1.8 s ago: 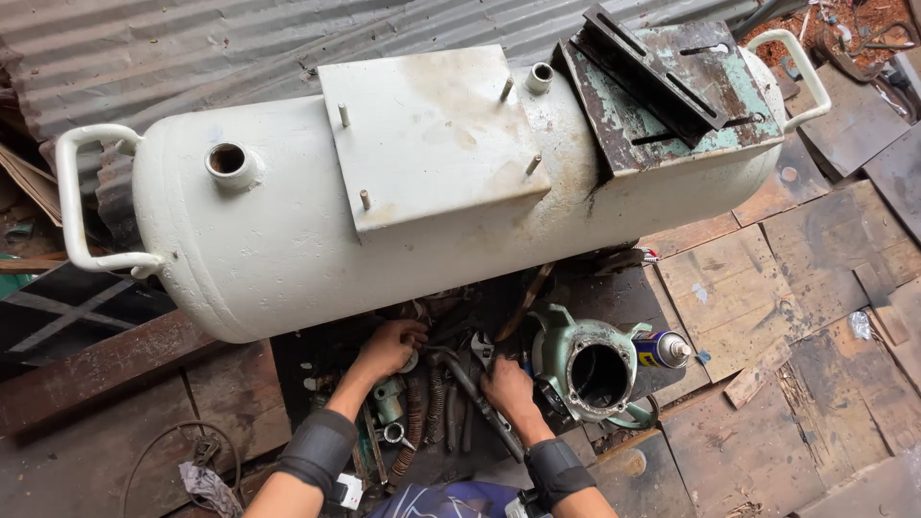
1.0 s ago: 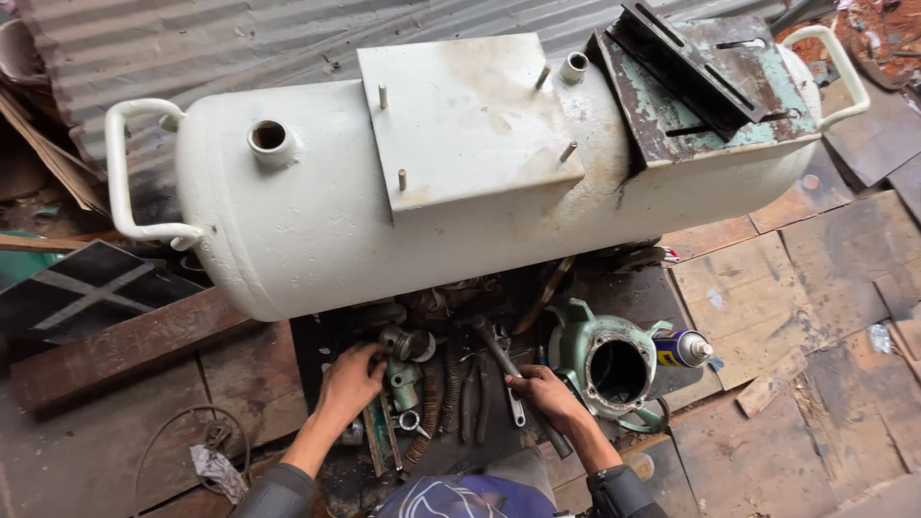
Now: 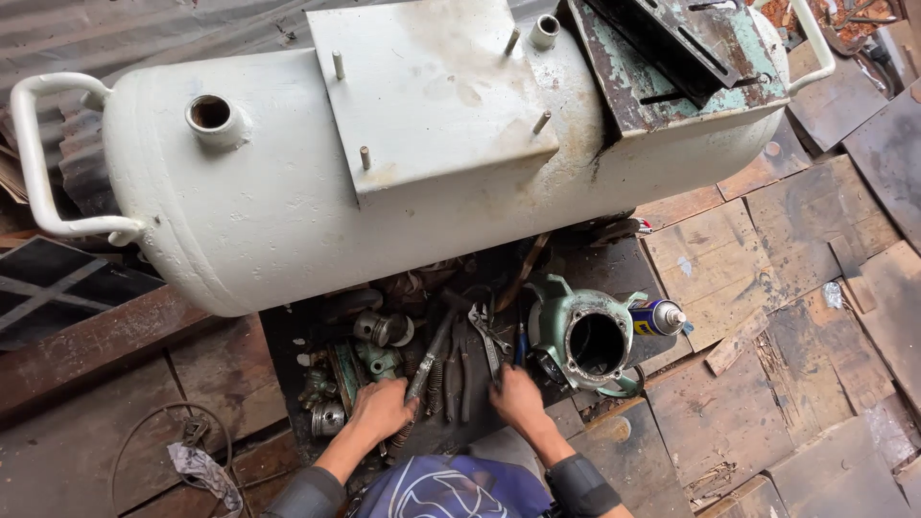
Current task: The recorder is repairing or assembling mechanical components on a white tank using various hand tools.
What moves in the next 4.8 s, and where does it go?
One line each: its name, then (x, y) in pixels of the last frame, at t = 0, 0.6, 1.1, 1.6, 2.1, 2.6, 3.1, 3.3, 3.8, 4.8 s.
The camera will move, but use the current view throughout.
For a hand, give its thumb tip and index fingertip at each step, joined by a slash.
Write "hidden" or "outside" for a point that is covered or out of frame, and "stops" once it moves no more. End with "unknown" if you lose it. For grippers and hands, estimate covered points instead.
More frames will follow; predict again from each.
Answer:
metal-handled hammer: (427, 363) (431, 373) (397, 358) (422, 343) (407, 334) stops
small open-end spanner: hidden hidden hidden (483, 394) (480, 377) (532, 344) (620, 235) (661, 157) (660, 140) (697, 141)
left hand: (415, 398)/(402, 388) (422, 418)/(416, 420) (396, 414)/(381, 423) (431, 383)/(413, 386) (438, 379)/(427, 359) (519, 359)/(517, 332) (668, 163)/(644, 199) (705, 51)/(715, 34) (692, 79)/(678, 89) (688, 80)/(688, 90)
right hand: (492, 383)/(505, 368) (489, 309)/(504, 313) (476, 346)/(485, 326) (477, 382)/(492, 371) (484, 358)/(485, 368) (581, 336)/(582, 349) (622, 258)/(609, 255) (664, 174)/(643, 185) (661, 150)/(640, 165) (712, 153)/(700, 163)

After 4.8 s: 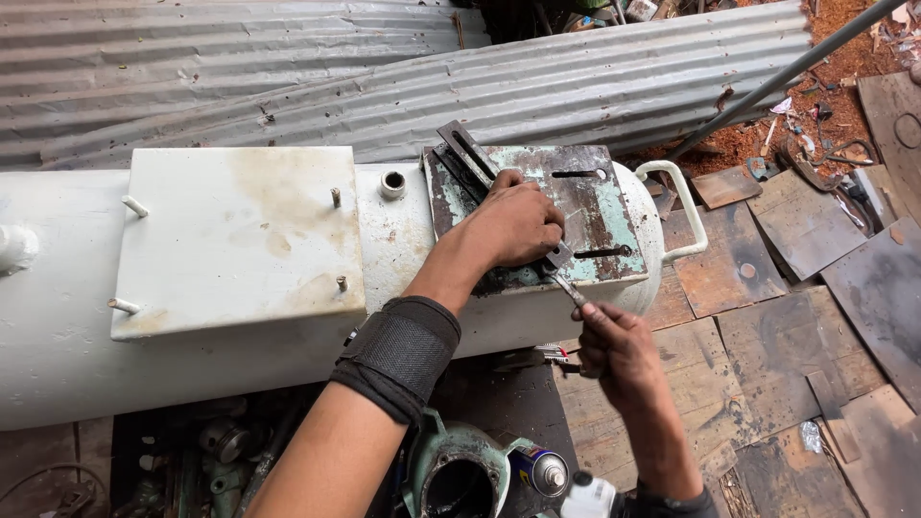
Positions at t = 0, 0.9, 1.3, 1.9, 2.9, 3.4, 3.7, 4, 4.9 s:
small open-end spanner: (574, 294) (541, 337) (602, 289) (544, 247) (506, 307) (532, 296) (541, 307) (499, 309) (580, 301)
left hand: (548, 235)/(560, 241) (467, 266)/(442, 250) (444, 265)/(456, 268) (452, 264)/(441, 289) (456, 264)/(462, 277) (461, 269)/(464, 280) stops
right hand: (589, 309)/(578, 318) (552, 358)/(528, 354) (578, 280)/(580, 274) (529, 247)/(533, 292) (511, 305)/(494, 299) (535, 301)/(516, 295) (549, 302)/(529, 299) (518, 285)/(504, 284) (568, 284)/(562, 303)

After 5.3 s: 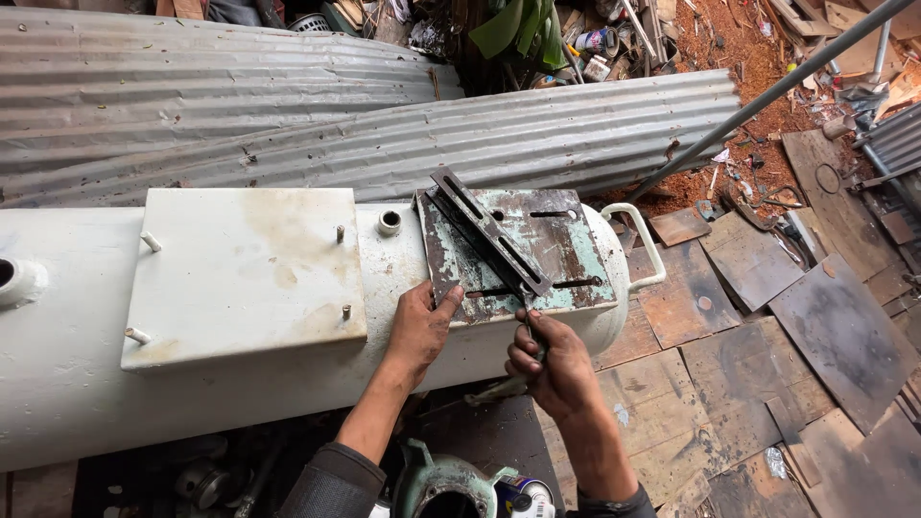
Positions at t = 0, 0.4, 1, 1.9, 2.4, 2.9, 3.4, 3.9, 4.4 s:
small open-end spanner: (531, 325) (526, 310) (561, 319) (566, 302) (561, 328) (523, 320) (507, 309) (517, 306) (524, 323)
left hand: (462, 285)/(464, 296) (462, 285)/(457, 303) (461, 288)/(464, 298) (457, 288)/(460, 299) (465, 286)/(461, 302) (461, 283)/(455, 303) (454, 283)/(449, 301) stops
right hand: (537, 314)/(520, 316) (530, 299)/(514, 299) (558, 306)/(547, 318) (557, 289)/(555, 300) (560, 334)/(559, 319) (517, 313)/(532, 300) (500, 300)/(508, 302) (509, 291)/(514, 306) (514, 312)/(524, 305)

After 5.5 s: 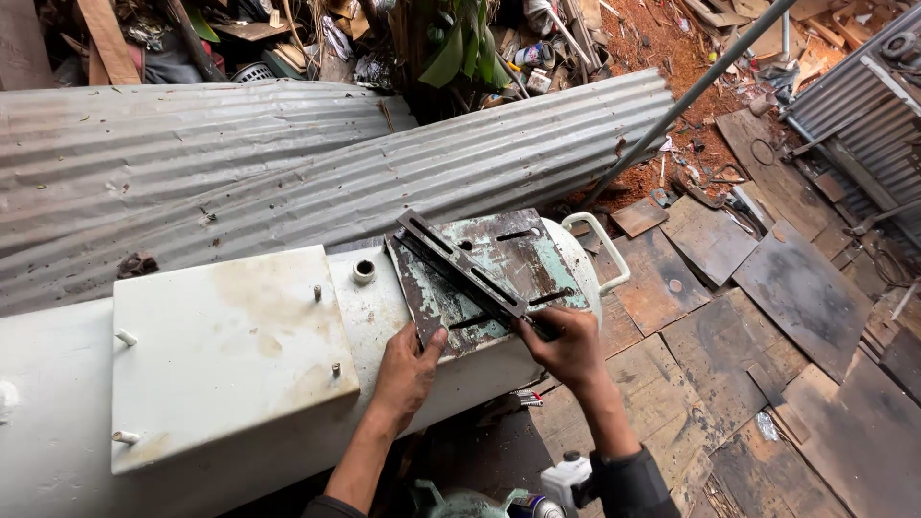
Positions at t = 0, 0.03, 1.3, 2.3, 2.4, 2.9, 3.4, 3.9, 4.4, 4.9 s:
small open-end spanner: (540, 328) (540, 331) (509, 338) (507, 351) (503, 347) (537, 326) (550, 350) (497, 346) (508, 335) (547, 334)
left hand: (447, 329)/(444, 330) (447, 329)/(445, 331) (439, 336)/(435, 346) (443, 335)/(442, 341) (441, 335)/(440, 341) (441, 335)/(444, 333) (450, 335)/(448, 343) (439, 333)/(440, 340) (434, 337)/(436, 337) (448, 344)/(449, 345)
right hand: (518, 326)/(524, 320) (518, 329)/(525, 324) (497, 326)/(508, 329) (496, 342)/(507, 339) (494, 336)/(503, 335) (514, 324)/(524, 321) (532, 340)/(542, 339) (486, 336)/(493, 339) (494, 323)/(513, 324) (522, 334)/(529, 328)

